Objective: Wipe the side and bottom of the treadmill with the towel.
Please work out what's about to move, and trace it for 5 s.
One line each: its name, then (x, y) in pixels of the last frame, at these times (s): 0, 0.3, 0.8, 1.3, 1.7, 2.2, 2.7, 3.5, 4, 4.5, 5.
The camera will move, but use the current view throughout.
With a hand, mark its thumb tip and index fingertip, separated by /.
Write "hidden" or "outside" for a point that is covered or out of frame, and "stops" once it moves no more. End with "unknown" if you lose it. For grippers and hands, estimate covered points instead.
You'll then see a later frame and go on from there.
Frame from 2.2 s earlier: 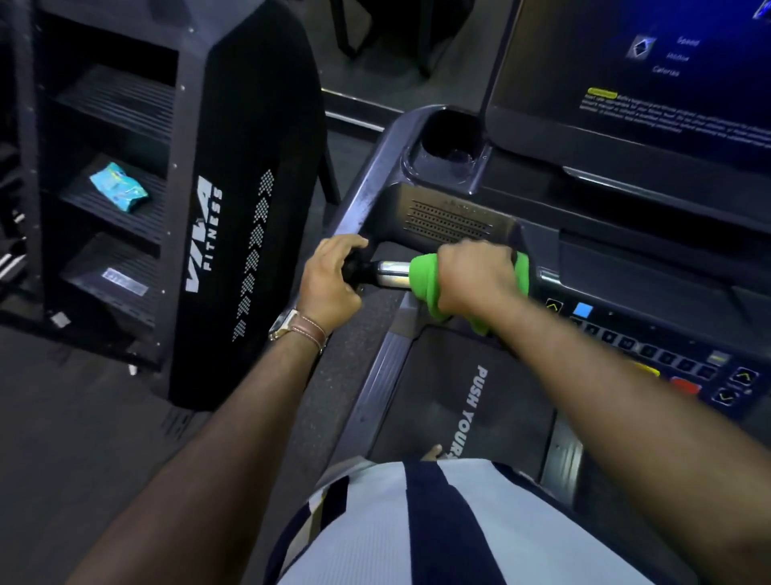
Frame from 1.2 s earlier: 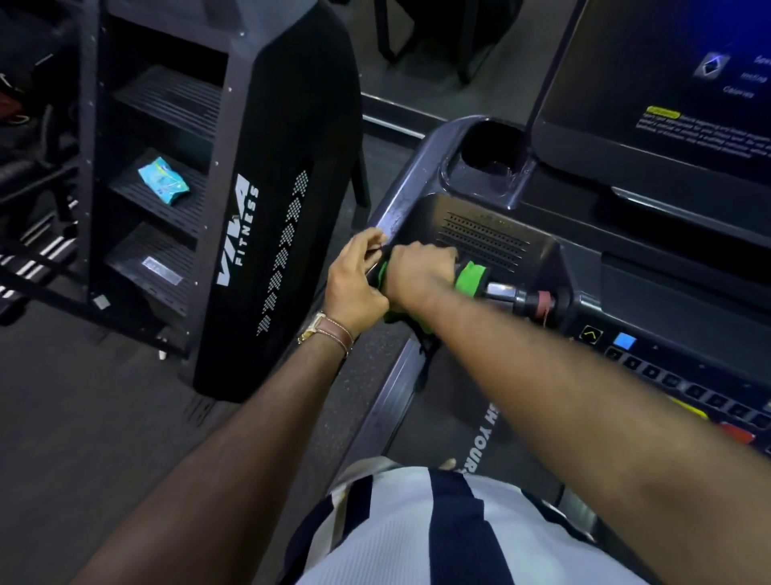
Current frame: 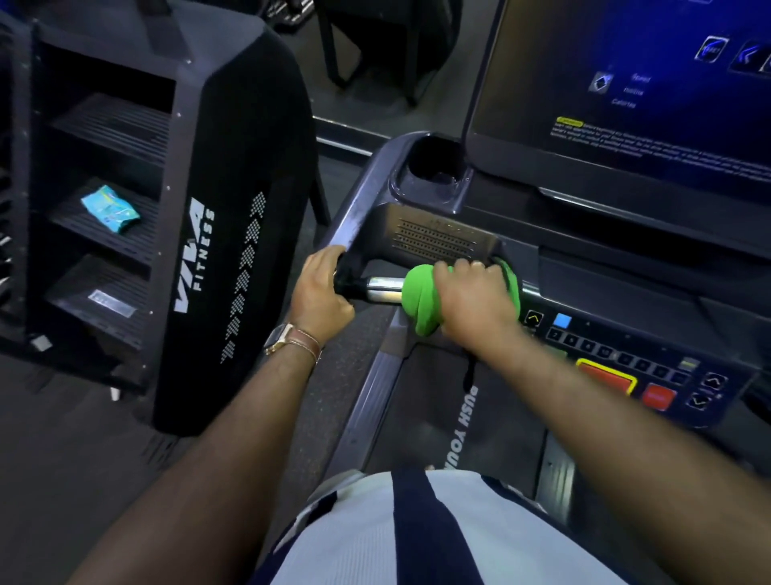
green towel: (455, 296) (428, 257) (360, 201) (344, 227) (385, 272) (441, 286) (461, 280) (377, 182) (406, 193) (387, 181) (412, 210)
left hand: (332, 298)/(340, 255) (329, 282)/(330, 246) (317, 242)/(305, 231) (323, 243)/(301, 229) (325, 247)/(334, 247) (343, 269)/(342, 259) (333, 276)/(339, 253) (336, 245)/(330, 231) (348, 210)/(346, 207) (340, 209)/(342, 216) (347, 200)/(350, 214)
right hand: (456, 302)/(448, 275) (435, 269)/(438, 222) (323, 207)/(340, 189) (327, 244)/(345, 232) (347, 278)/(365, 272) (424, 312)/(398, 283) (442, 316)/(463, 297) (350, 195)/(369, 170) (396, 176)/(423, 163) (381, 172)/(416, 156) (409, 201)/(429, 195)

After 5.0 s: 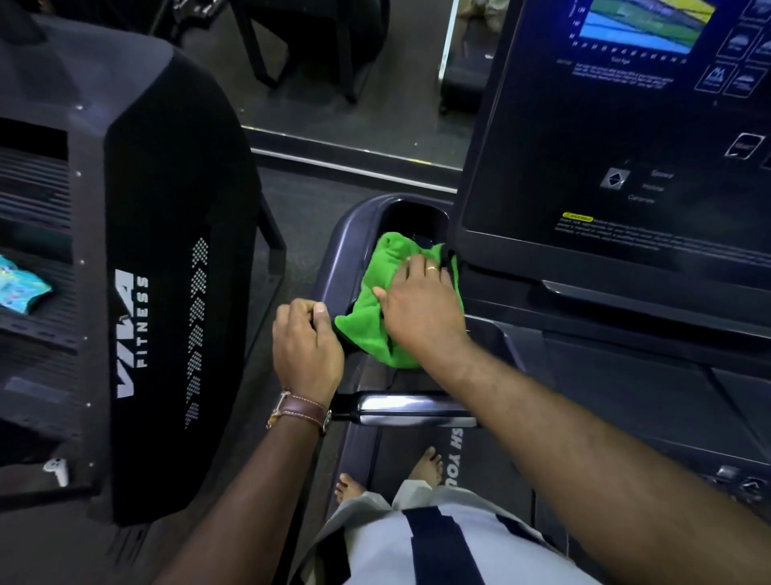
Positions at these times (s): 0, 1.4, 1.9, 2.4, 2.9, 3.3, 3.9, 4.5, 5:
green towel: (395, 299) (363, 245) (425, 245) (365, 222) (429, 226) (401, 246) (375, 246) (398, 241) (387, 256)
left hand: (318, 307)/(323, 316) (320, 235)/(334, 260) (332, 242)/(337, 264) (326, 241)/(336, 258) (324, 243)/(336, 263) (321, 246)/(333, 266) (320, 242)/(335, 263) (325, 249)/(337, 269) (331, 246)/(339, 270)
right hand: (390, 292)/(411, 277) (355, 216)/(388, 220) (393, 250)/(391, 239) (372, 195)/(381, 213) (395, 246)/(394, 243) (405, 210)/(419, 204) (371, 249)/(387, 236) (407, 234)/(411, 215) (400, 231)/(404, 227)

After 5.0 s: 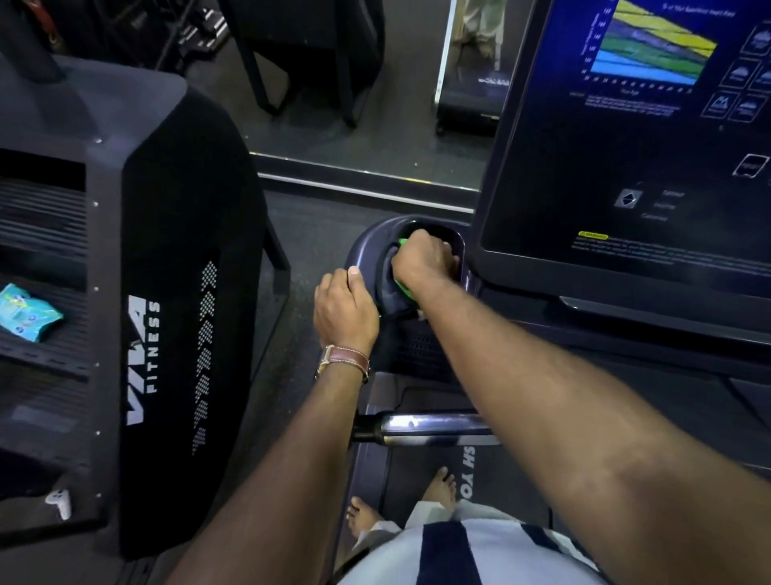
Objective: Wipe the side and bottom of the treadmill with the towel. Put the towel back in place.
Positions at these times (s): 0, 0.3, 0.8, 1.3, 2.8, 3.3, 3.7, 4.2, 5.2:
green towel: (401, 275) (437, 253) (428, 215) (418, 227) (377, 326) (517, 327) outside hidden hidden
left hand: (350, 267)/(356, 290) (343, 271)/(353, 291) (337, 269)/(349, 287) (336, 268)/(349, 287) (319, 278)/(331, 281) (551, 339)/(520, 268) outside unknown
right hand: (414, 250)/(417, 245) (408, 270)/(410, 258) (423, 228)/(438, 197) (400, 236)/(401, 218) (358, 306)/(341, 275) (563, 299)/(580, 247) unknown

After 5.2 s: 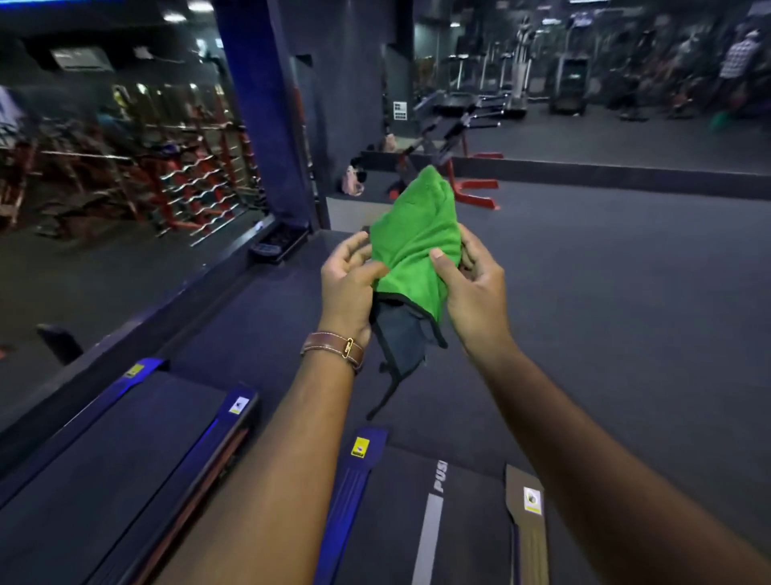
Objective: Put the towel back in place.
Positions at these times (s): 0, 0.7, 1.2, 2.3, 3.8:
green towel: (413, 265) (452, 228) (425, 199) (401, 205) (369, 231)
left hand: (389, 271)/(379, 239) (440, 225)/(422, 205) (423, 205)/(412, 192) (391, 196)/(390, 201) (365, 231)/(364, 232)
right hand: (433, 255)/(442, 227) (470, 222)/(465, 216) (433, 205)/(433, 180) (403, 197)/(407, 197) (373, 227)/(376, 228)

